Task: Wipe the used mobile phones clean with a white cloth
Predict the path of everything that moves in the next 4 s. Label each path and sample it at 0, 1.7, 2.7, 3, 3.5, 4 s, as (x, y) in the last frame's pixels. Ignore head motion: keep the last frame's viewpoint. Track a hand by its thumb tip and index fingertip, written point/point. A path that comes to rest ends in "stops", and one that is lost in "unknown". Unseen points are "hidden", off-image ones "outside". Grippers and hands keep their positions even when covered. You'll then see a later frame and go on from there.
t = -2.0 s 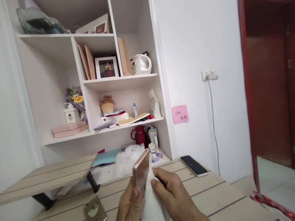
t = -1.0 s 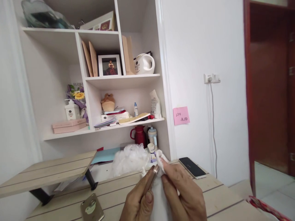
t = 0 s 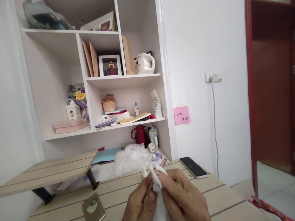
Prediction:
rose gold smartphone: (150, 186) (136, 178) (137, 188) (139, 192) (136, 190) (136, 191)
white cloth: (159, 193) (135, 201) (149, 207) (160, 209) (157, 215) (156, 217)
left hand: (156, 191)/(157, 169) (131, 173)/(143, 170) (131, 171)/(151, 178) (133, 172)/(152, 173) (127, 173)/(148, 182) (127, 171)/(150, 183)
right hand: (167, 188)/(157, 173) (148, 200)/(133, 186) (154, 207)/(140, 203) (163, 184)/(149, 169) (156, 189)/(145, 167) (157, 195)/(142, 177)

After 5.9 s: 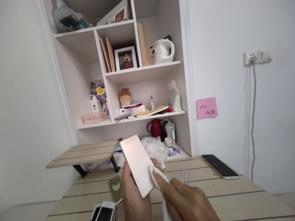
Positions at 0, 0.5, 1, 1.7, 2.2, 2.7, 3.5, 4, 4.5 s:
rose gold smartphone: (138, 166) (140, 167) (153, 168) (170, 173) (174, 180) (165, 190) (154, 184) (158, 190) (156, 188)
white cloth: (162, 192) (161, 188) (166, 186) (174, 185) (190, 188) (171, 169) (167, 172) (177, 190) (180, 192)
left hand: (131, 160)/(147, 158) (133, 160)/(148, 159) (147, 162)/(160, 165) (171, 174)/(172, 170) (166, 171)/(161, 157) (153, 165)/(159, 162) (145, 158)/(160, 155) (148, 158)/(163, 157) (148, 159)/(164, 163)

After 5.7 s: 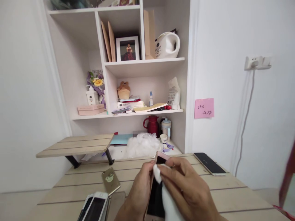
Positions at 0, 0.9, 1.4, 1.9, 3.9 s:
rose gold smartphone: (156, 189) (154, 174) (155, 184) (163, 181) (145, 174)
white cloth: (169, 200) (150, 215) (162, 200) (177, 189) (158, 196)
left hand: (161, 161)/(170, 163) (150, 155)/(163, 163) (154, 156)/(162, 165) (163, 160)/(172, 167) (143, 154)/(147, 154)
right hand: (168, 177)/(158, 169) (154, 193)/(152, 196) (164, 179)/(154, 173) (178, 164)/(167, 154) (161, 183)/(153, 167)

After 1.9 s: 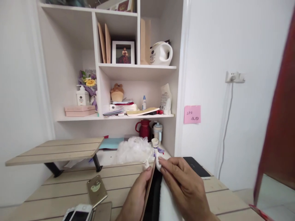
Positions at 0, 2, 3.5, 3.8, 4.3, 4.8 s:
rose gold smartphone: (153, 190) (135, 183) (134, 189) (138, 210) (141, 209) (137, 202)
white cloth: (167, 198) (148, 207) outside outside outside outside
left hand: (154, 167)/(162, 174) (133, 161)/(138, 160) (127, 174)/(139, 177) (133, 192)/(141, 198) (135, 192)/(146, 198) (132, 189)/(142, 192)
right hand: (168, 171)/(158, 161) (151, 192)/(143, 175) (140, 211)/(132, 205) outside outside (141, 218)/(136, 217)

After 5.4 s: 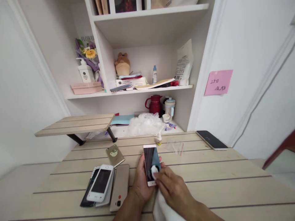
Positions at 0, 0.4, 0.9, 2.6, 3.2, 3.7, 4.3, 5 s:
rose gold smartphone: (152, 165) (156, 169) (161, 170) hidden (156, 170) (149, 162) (156, 168) (159, 172)
white cloth: (164, 206) (167, 209) (165, 212) outside (173, 215) (168, 199) (171, 189) (183, 191)
left hand: (147, 154)/(157, 157) (153, 157)/(163, 161) (156, 160)/(165, 163) unknown
right hand: (161, 178)/(154, 174) (163, 176)/(156, 174) (164, 176)/(155, 172) (162, 183)/(153, 181) (164, 177)/(156, 174) (165, 179)/(154, 171) (169, 168)/(160, 167) (173, 161)/(165, 160)

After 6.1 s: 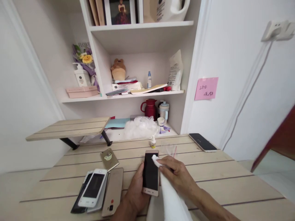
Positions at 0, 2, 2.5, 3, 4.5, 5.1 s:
rose gold smartphone: (151, 173) (146, 166) (144, 179) (147, 182) (148, 183) (140, 169)
white cloth: (170, 200) (143, 181) (155, 184) (161, 186) (161, 186) (149, 183)
left hand: (148, 162)/(155, 163) (142, 164)/(149, 169) (142, 159)/(152, 162) (146, 164)/(155, 173) (149, 164)/(156, 178) (135, 156)/(148, 159)
right hand: (161, 167)/(155, 164) (149, 185)/(142, 191) (148, 169)/(141, 170) (155, 159)/(149, 159) (155, 164)/(147, 163) (151, 181)/(145, 186)

